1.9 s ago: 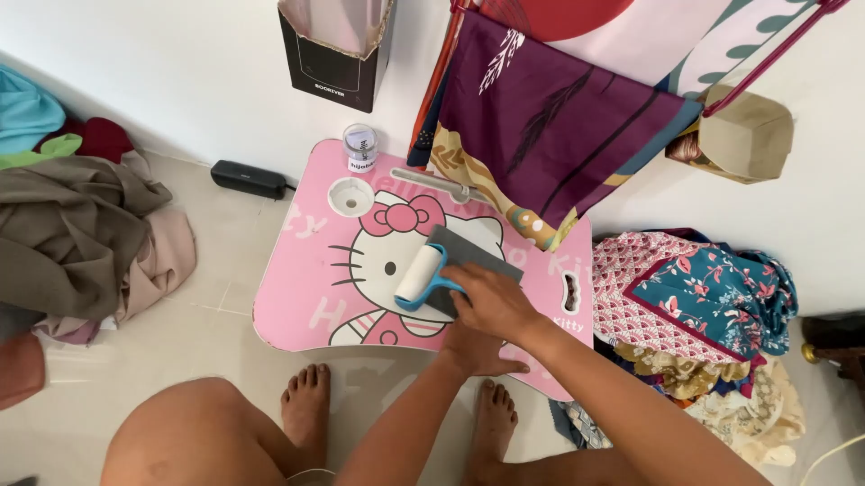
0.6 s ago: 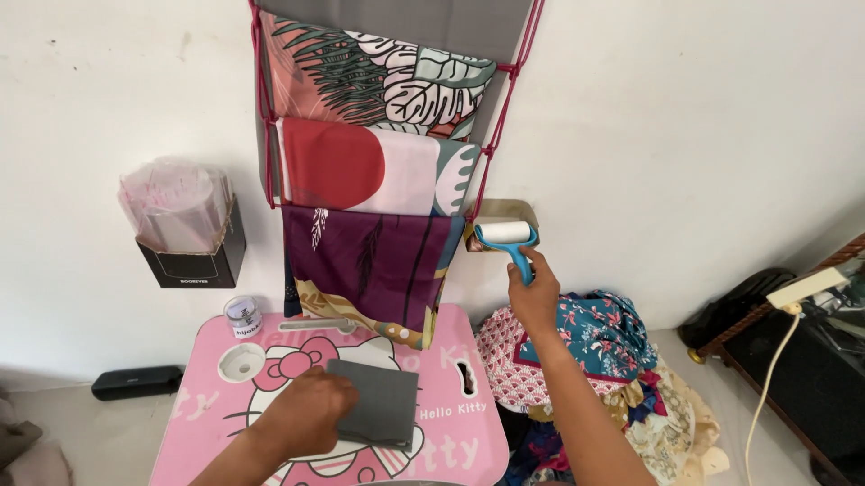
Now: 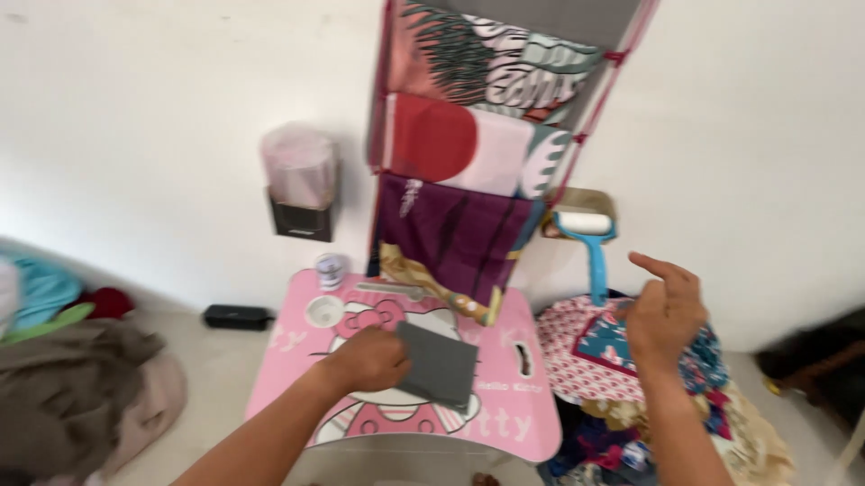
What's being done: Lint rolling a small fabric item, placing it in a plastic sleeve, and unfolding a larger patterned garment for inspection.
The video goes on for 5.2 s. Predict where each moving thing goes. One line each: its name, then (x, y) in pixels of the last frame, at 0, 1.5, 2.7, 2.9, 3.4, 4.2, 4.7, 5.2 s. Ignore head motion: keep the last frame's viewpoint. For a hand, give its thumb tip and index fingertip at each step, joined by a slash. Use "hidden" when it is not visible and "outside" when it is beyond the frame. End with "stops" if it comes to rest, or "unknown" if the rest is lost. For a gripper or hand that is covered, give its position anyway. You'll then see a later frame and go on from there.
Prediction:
folded grey cloth: (432, 366) (415, 379) stops
clear plastic sleeve: hidden (406, 230) (412, 327) (405, 336) (410, 328) (387, 351) (324, 388) (337, 377)
left hand: (401, 365)/(388, 367) (406, 167)/(403, 161) (355, 277)/(364, 272) (352, 287)/(358, 281) (349, 279)/(351, 274) (344, 343)/(338, 342) (315, 370)/(271, 347) (340, 397)/(343, 378)
right hand: (655, 291)/(631, 264) (428, 325)/(435, 291) (470, 344)/(465, 335) (472, 354)/(465, 344) (487, 328)/(481, 316) (443, 362)/(441, 344) (440, 402)/(434, 375) (415, 370)/(411, 360)

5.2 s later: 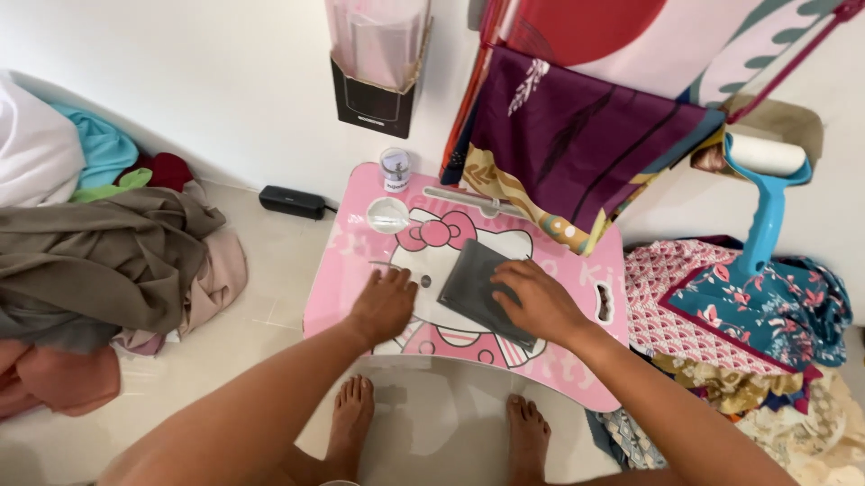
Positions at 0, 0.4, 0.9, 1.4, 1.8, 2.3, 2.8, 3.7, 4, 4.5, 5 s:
folded grey cloth: (489, 293) (489, 293) (489, 293) (489, 293) (489, 293) (489, 293) (496, 302) (492, 300) (496, 311) (495, 325) (492, 329)
white hijabku label: hidden hidden hidden hidden (391, 166) (452, 217) (519, 289) (500, 278) (503, 305) stops
left hand: (406, 309)/(409, 289) (406, 311)/(410, 298) (412, 311)/(419, 297) (417, 312)/(420, 301) (418, 309)/(424, 289) (423, 293)/(413, 247) (456, 313)/(467, 294) (446, 319)/(464, 300) (439, 327)/(466, 295) (451, 384)/(475, 336) (451, 363)/(461, 335)
right hand: (499, 298)/(495, 286) (414, 187)/(410, 180) (385, 175)/(385, 171) (389, 159)/(390, 158) (396, 158)/(399, 157) (454, 205)/(444, 199) (523, 286)/(510, 264) (502, 314)/(497, 296) (484, 366)/(488, 324) (498, 369)/(491, 342) (504, 377)/(494, 343)

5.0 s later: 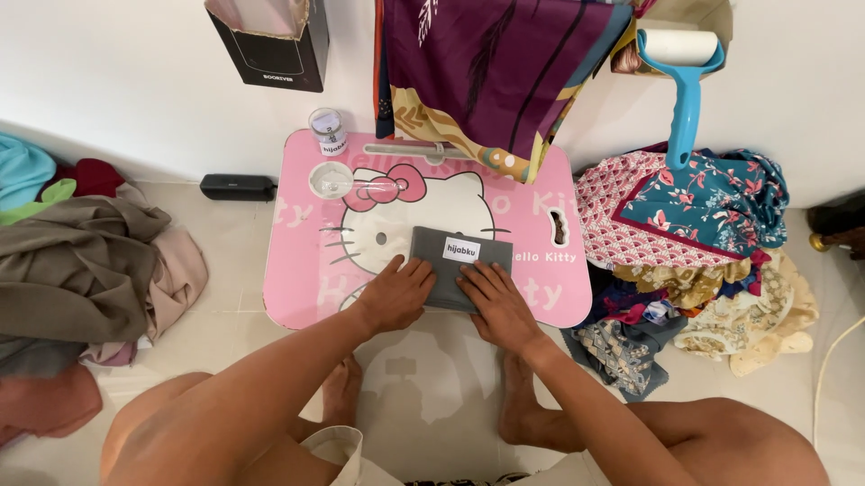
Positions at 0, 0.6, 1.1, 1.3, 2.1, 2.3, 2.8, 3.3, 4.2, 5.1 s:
folded grey cloth: (458, 270) (451, 267) (450, 262) (453, 256) (458, 239) (458, 240) (446, 235) (441, 265) (475, 289) (614, 251)
clear plastic sleeve: (358, 247) (358, 247) (358, 247) (358, 247) (358, 247) (358, 247) (358, 247) (358, 247) (371, 282) (360, 252)
left hand: (419, 307)/(424, 278) (417, 301)/(416, 286) (421, 286)/(418, 276) (422, 273)/(421, 261) (421, 243)/(422, 224) (422, 243)/(421, 229) (420, 244)/(425, 233) (424, 251)/(430, 242) (416, 247)/(414, 240) (334, 292)/(286, 330)
right hand: (473, 311)/(456, 279) (478, 309)/(474, 290) (483, 306)/(479, 281) (494, 290)/(491, 271) (499, 261)/(499, 250) (497, 261)/(493, 238) (469, 263)/(434, 233) (469, 283)/(431, 258) (500, 283)/(470, 240) (541, 241)/(514, 186)

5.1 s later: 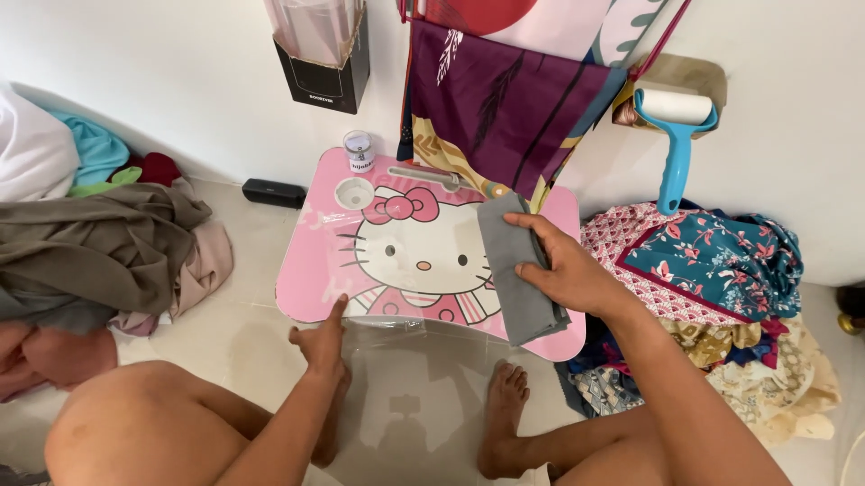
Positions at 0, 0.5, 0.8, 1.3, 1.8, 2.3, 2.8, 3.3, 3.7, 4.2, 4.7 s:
folded grey cloth: (520, 269) (523, 274) (526, 295) (490, 327) (473, 325) (470, 329) (471, 324) (464, 323) (462, 321) (454, 324) (440, 305)
clear plastic sleeve: (376, 267) (381, 279) (411, 275) (393, 263) (408, 255) (417, 254) (427, 254) (429, 255) (427, 253) (416, 260) (417, 264)
left hand: (343, 299)/(296, 328) (400, 312)/(402, 323) (419, 293)/(418, 302) (414, 272)/(420, 284) (418, 271)/(424, 281) (435, 281)/(444, 286) (425, 272)/(458, 277) (420, 269)/(452, 270) (407, 267)/(458, 271) (397, 264)/(445, 267) (409, 267)/(434, 273)
right hand: (528, 273)/(509, 221) (530, 279)/(512, 225) (535, 301)/(514, 249) (496, 332)/(472, 283) (476, 323)/(462, 279) (475, 326)/(456, 283) (475, 324)/(462, 280) (471, 322)/(501, 245) (465, 323)/(471, 260) (461, 331)/(472, 253) (459, 344)/(485, 267)

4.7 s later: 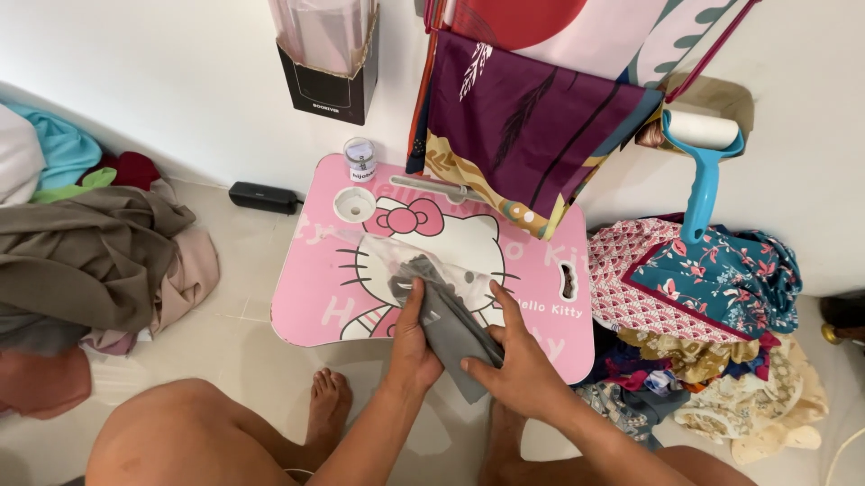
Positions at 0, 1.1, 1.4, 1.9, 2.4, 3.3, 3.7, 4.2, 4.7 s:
folded grey cloth: (449, 325) (452, 294) (446, 288) (428, 290) (429, 272) (445, 229) (460, 240) (448, 241) (437, 239)
clear plastic sleeve: (424, 281) (433, 279) (436, 283) (424, 287) (429, 275) (449, 248) (469, 258) (454, 258) (449, 256)
left hand: (415, 283)/(439, 289) (368, 284)/(442, 268) (388, 291)/(459, 278) (371, 294)/(424, 276) (395, 285)/(440, 260) (375, 212)/(423, 197) (412, 231)/(457, 220) (389, 226)/(439, 210) (371, 230)/(424, 210)
right hand: (470, 368)/(497, 284) (491, 348)/(510, 268) (479, 347)/(508, 266) (466, 352)/(493, 279) (477, 346)/(518, 269) (492, 331)/(567, 273) (501, 321)/(574, 275) (470, 328)/(558, 269) (477, 337)/(527, 333)

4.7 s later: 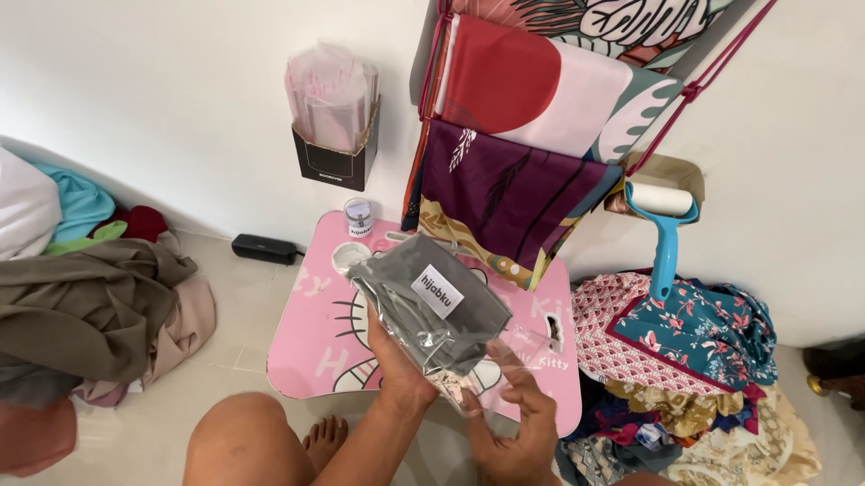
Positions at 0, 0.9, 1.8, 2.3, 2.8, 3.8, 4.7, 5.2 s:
folded grey cloth: (430, 305) (455, 315) (463, 324) (465, 335) (466, 341) (461, 340) (456, 319) (448, 332)
clear plastic sleeve: (441, 319) (463, 330) (468, 344) (470, 350) (471, 356) (466, 352) (467, 336) (454, 341)
white hijabku label: (437, 290) (465, 305) (476, 323) (473, 325) (472, 331) (467, 330) hidden hidden
left hand: (371, 296)/(418, 276) (392, 293)/(445, 280) (402, 299)/(455, 296) (405, 309)/(455, 302) (407, 311)/(460, 302) (414, 311)/(459, 319) (491, 347)/(425, 313) (513, 420)/(483, 377)
right hand: (465, 398)/(510, 395) (461, 410)/(464, 346) (459, 391)/(461, 351) (451, 412)/(445, 348) (447, 408)/(445, 371) (455, 412)/(446, 352) (502, 353)/(503, 347) (486, 376)/(481, 371)

